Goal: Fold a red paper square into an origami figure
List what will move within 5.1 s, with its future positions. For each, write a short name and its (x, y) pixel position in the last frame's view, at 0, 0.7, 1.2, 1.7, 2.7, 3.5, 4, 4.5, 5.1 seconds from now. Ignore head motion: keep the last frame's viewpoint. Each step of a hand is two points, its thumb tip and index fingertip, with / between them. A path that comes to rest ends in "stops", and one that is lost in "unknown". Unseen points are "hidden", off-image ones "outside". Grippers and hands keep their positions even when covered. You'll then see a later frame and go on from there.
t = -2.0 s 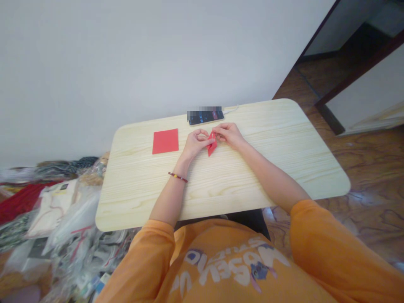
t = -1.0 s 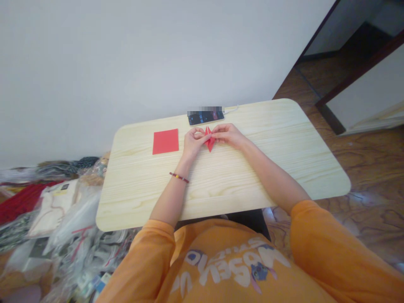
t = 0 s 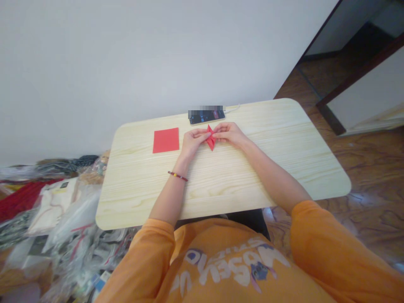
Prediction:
left hand: (212, 133)/(209, 132) (214, 134)/(210, 130) (216, 138)/(211, 131) (217, 137)/(212, 132) (217, 139)/(210, 133) (213, 133)/(204, 129) (211, 132)/(203, 128) (210, 132)/(203, 127) (210, 129)/(202, 124)

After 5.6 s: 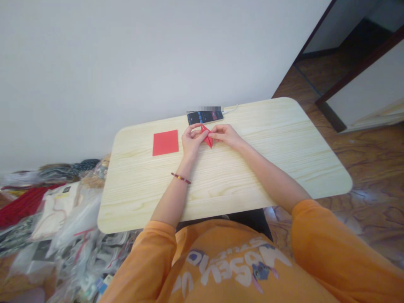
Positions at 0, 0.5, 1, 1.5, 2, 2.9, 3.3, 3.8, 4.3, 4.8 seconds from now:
folded red origami paper: (207, 136) (204, 134) (208, 137) (208, 136) (205, 133) (199, 131) (202, 131) (200, 131) (192, 130) (199, 131)
left hand: (209, 131)/(202, 126) (204, 127)/(199, 127) (207, 129)/(205, 128) (211, 130)/(209, 130) (208, 128)/(205, 128) (201, 126)/(198, 128) (203, 127)/(202, 128) (202, 126)/(199, 128) (193, 125)/(191, 130) (200, 126)/(198, 127)

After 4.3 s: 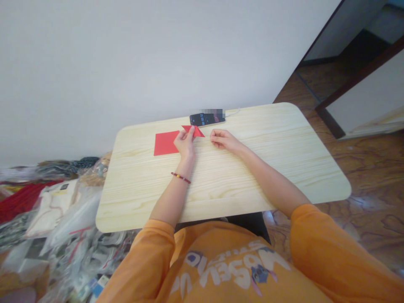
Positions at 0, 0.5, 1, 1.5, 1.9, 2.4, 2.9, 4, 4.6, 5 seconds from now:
folded red origami paper: (194, 131) (201, 133) (199, 132) (203, 132) (203, 131) (204, 131) (207, 129) (208, 133) stops
left hand: (195, 126)/(193, 131) (202, 128)/(200, 128) (199, 127)/(196, 128) (206, 127)/(202, 129) (208, 129)/(204, 128) (210, 130)/(204, 128) (209, 129)/(204, 128) (213, 134)/(207, 129) (210, 131)/(206, 130) (207, 129)/(204, 130)
right hand: (208, 139)/(213, 140) (205, 139)/(211, 142) (207, 133)/(210, 138) (206, 136)/(212, 139) (207, 135)/(212, 138) (206, 136)/(210, 137) (208, 134)/(212, 136) (210, 131)/(213, 134) (210, 131)/(215, 137) (206, 130)/(215, 140)

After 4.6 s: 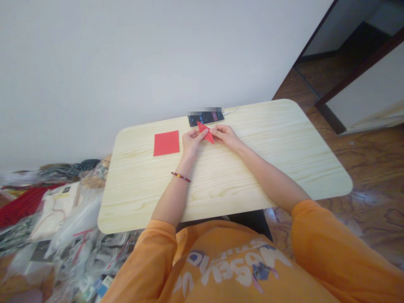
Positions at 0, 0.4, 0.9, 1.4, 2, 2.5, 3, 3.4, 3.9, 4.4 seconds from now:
left hand: (209, 130)/(205, 129) (206, 128)/(203, 129) (203, 126)/(200, 128) (201, 125)/(199, 127) (206, 127)/(202, 129) (202, 122)/(203, 125) (214, 132)/(211, 130) stops
right hand: (209, 130)/(214, 136) (205, 129)/(215, 139) (207, 129)/(213, 140) (207, 130)/(215, 140) (208, 130)/(214, 135) (211, 127)/(215, 132) stops

